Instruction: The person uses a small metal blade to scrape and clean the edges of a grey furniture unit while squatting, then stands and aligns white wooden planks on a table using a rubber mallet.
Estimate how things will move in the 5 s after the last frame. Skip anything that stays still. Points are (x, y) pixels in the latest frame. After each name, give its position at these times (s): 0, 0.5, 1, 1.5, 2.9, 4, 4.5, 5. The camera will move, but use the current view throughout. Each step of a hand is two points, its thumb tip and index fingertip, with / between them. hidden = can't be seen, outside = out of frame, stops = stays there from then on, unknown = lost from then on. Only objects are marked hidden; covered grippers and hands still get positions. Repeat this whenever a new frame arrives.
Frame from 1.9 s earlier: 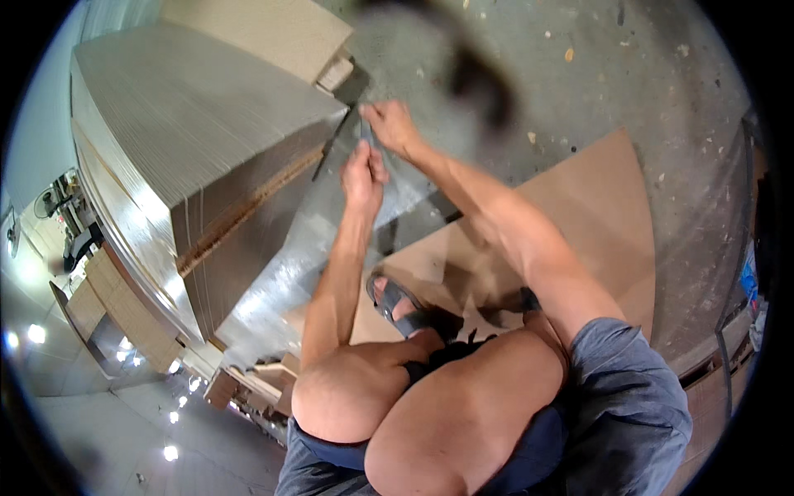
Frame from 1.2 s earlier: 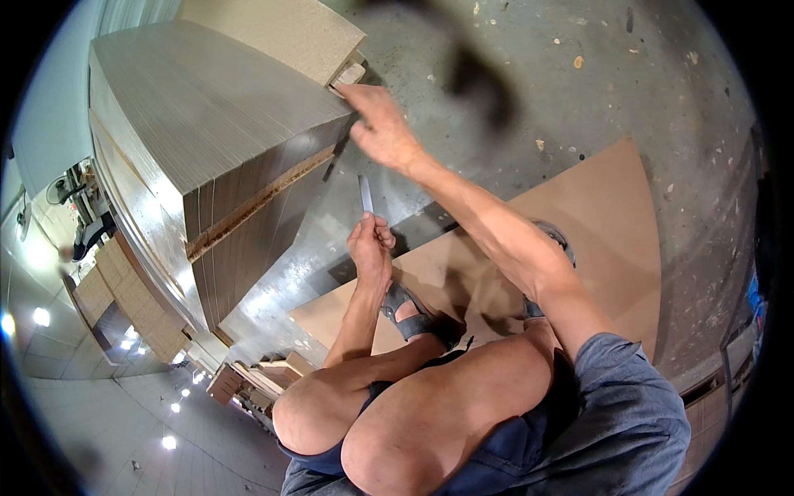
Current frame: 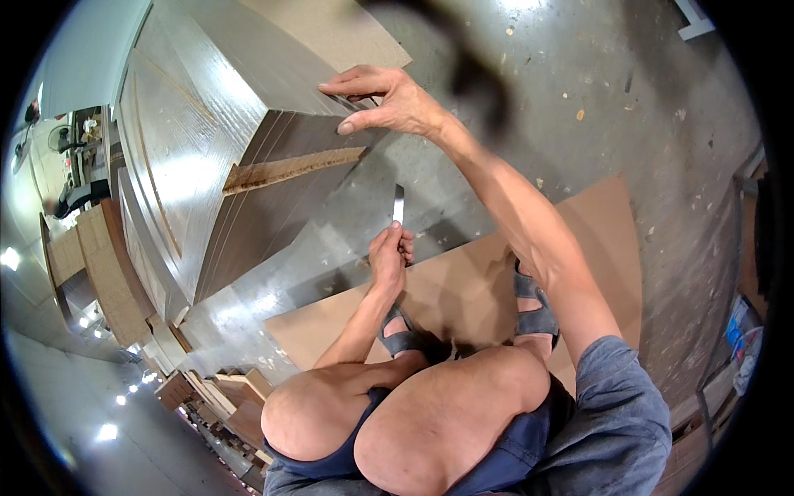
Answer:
small metal blade: (398, 207) (400, 206) (404, 207) (407, 204) (280, 127) (292, 136) (295, 133) (322, 137)
left hand: (395, 221)/(406, 234) (397, 221)/(409, 234) (402, 220)/(411, 233) (404, 221)/(413, 232) (262, 162)/(292, 199) (287, 167)/(326, 194) (285, 163)/(311, 200) (312, 161)/(336, 190)
right hand: (342, 130)/(326, 92) (303, 136)/(281, 80) (270, 143)/(246, 99) (281, 107)/(261, 91) (282, 92)/(326, 126) (295, 89)/(330, 123) (299, 98)/(336, 123) (324, 104)/(348, 132)

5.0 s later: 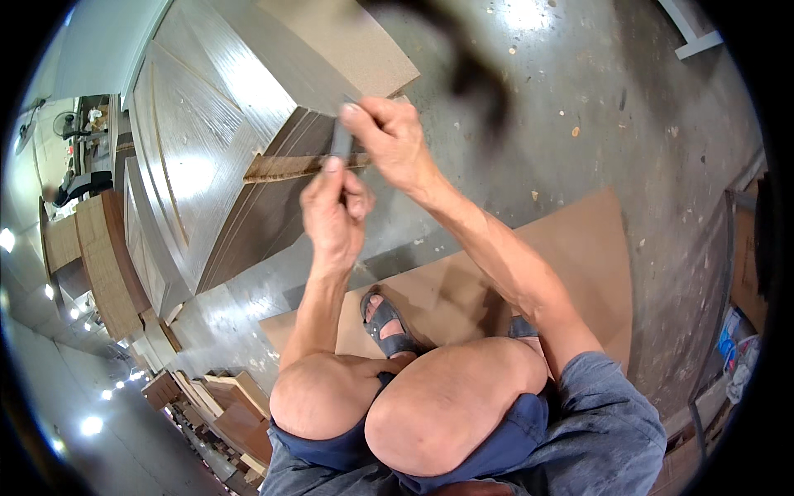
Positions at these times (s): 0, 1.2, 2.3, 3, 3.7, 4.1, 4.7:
small metal blade: (341, 140) (359, 245) (398, 143) (406, 183) (385, 248) (346, 266) (285, 292)
left hand: (330, 161)/(350, 189) (355, 260)/(368, 272) (389, 156)/(396, 174) (400, 195)/(409, 210) (377, 260)/(389, 272) (335, 276)/(345, 274) (276, 292)/(284, 289)
right hand: (346, 110)/(364, 137) (396, 131)/(385, 136) (405, 128)/(410, 147) (412, 166)/(414, 181) (395, 234)/(401, 243) (354, 255)/(361, 262) (226, 281)/(189, 280)

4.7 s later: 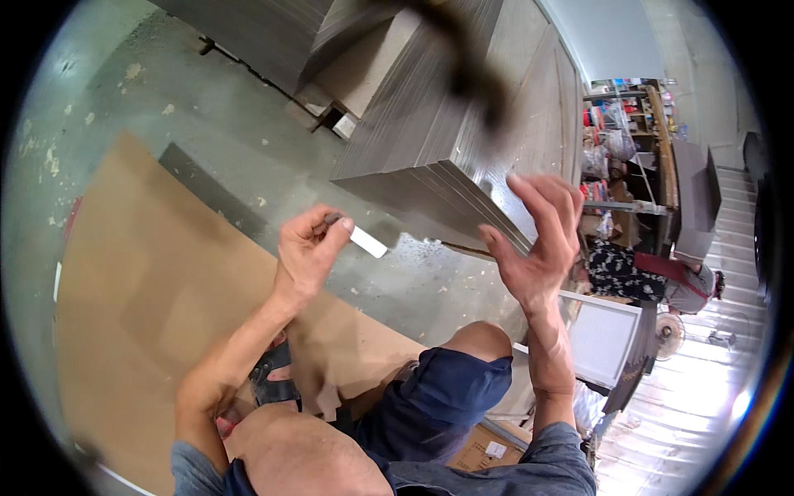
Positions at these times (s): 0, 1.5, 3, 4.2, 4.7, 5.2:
small metal blade: (362, 239) (411, 203) (407, 200) (411, 206) (403, 223) (412, 238)
left hand: (348, 221)/(349, 228) (414, 178)/(418, 150) (408, 172)/(415, 144) (412, 180)/(419, 156) (403, 174)/(406, 129) (426, 184)/(434, 138)
right hand: (485, 225)/(514, 180) (537, 275)/(544, 261) (540, 274)/(543, 266) (545, 274)/(546, 271) (582, 262)/(572, 255) (566, 255)/(554, 250)

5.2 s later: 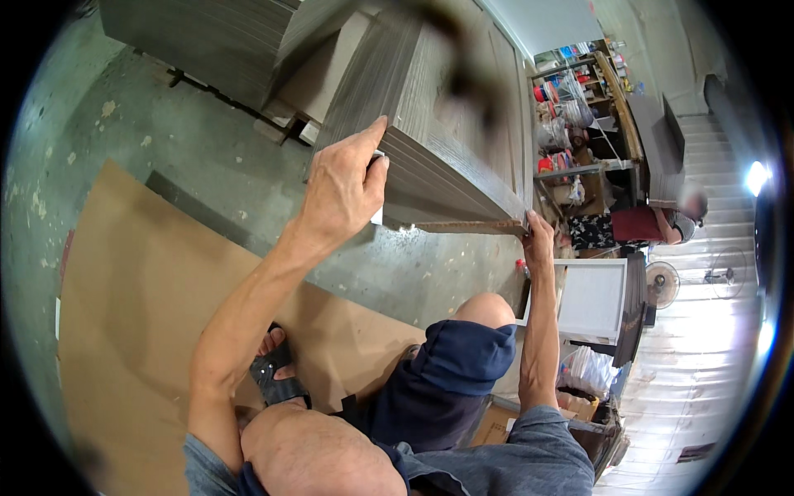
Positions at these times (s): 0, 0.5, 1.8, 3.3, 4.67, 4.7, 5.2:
small metal blade: (378, 205) (380, 204) (347, 218) (354, 172) (381, 135) (384, 133) (372, 143)
left hand: (382, 156)/(382, 118) (381, 157)/(382, 124) (337, 193)/(331, 182) (347, 149)/(342, 167) (378, 111)/(368, 139) (381, 107)/(369, 136) (364, 115)/(354, 143)
right hand: (532, 212)/(520, 211) (532, 213)/(520, 212) (423, 283)/(411, 283) (373, 191)/(358, 216) (405, 154)/(381, 192) (407, 150)/(382, 189) (394, 156)/(379, 187)

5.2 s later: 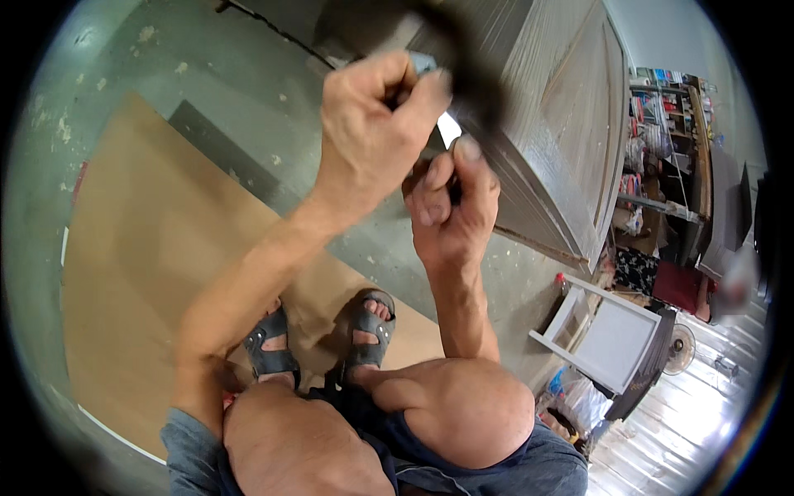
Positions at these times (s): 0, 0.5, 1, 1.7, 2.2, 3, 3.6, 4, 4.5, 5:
small metal blade: (445, 120) (432, 119) (410, 135) (340, 148) (349, 136) (347, 139) (369, 152) (359, 132) (371, 140) (397, 147)
left hand: (442, 78)/(419, 114) (433, 77)/(411, 110) (406, 98)/(383, 130) (335, 133)/(336, 146) (347, 131)/(349, 136) (342, 132)/(345, 133) (357, 135)/(362, 138) (352, 125)/(351, 127) (363, 122)/(364, 125) (449, 140)/(444, 133)
right hand: (473, 146)/(439, 184) (460, 138)/(428, 167) (432, 154)/(400, 182) (359, 161)/(349, 168) (362, 153)/(354, 159) (363, 156)/(354, 161) (385, 154)/(376, 160) (375, 152)/(366, 157) (391, 155)/(377, 164) (470, 187)/(445, 186)

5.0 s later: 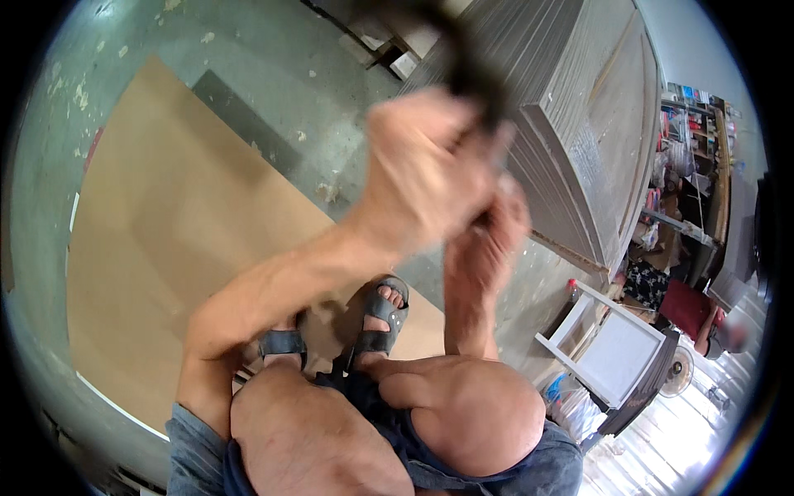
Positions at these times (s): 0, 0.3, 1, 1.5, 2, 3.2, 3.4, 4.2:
small metal blade: (430, 129) (455, 137) (492, 115) (485, 117) (385, 139) (367, 156) (354, 155) (348, 165)
left hand: (489, 126)/(484, 118) (451, 112)/(447, 112) (493, 93)/(483, 102) (482, 89)/(475, 97) (383, 119)/(381, 126) (357, 139)/(356, 143) (340, 135)/(339, 139) (335, 142)/(332, 143)
right hand: (505, 178)/(478, 174) (483, 169)/(458, 183) (515, 154)/(481, 177) (512, 147)/(479, 169) (413, 148)/(398, 163) (539, 168)/(587, 136) (541, 162)/(586, 125) (543, 161)/(581, 125)

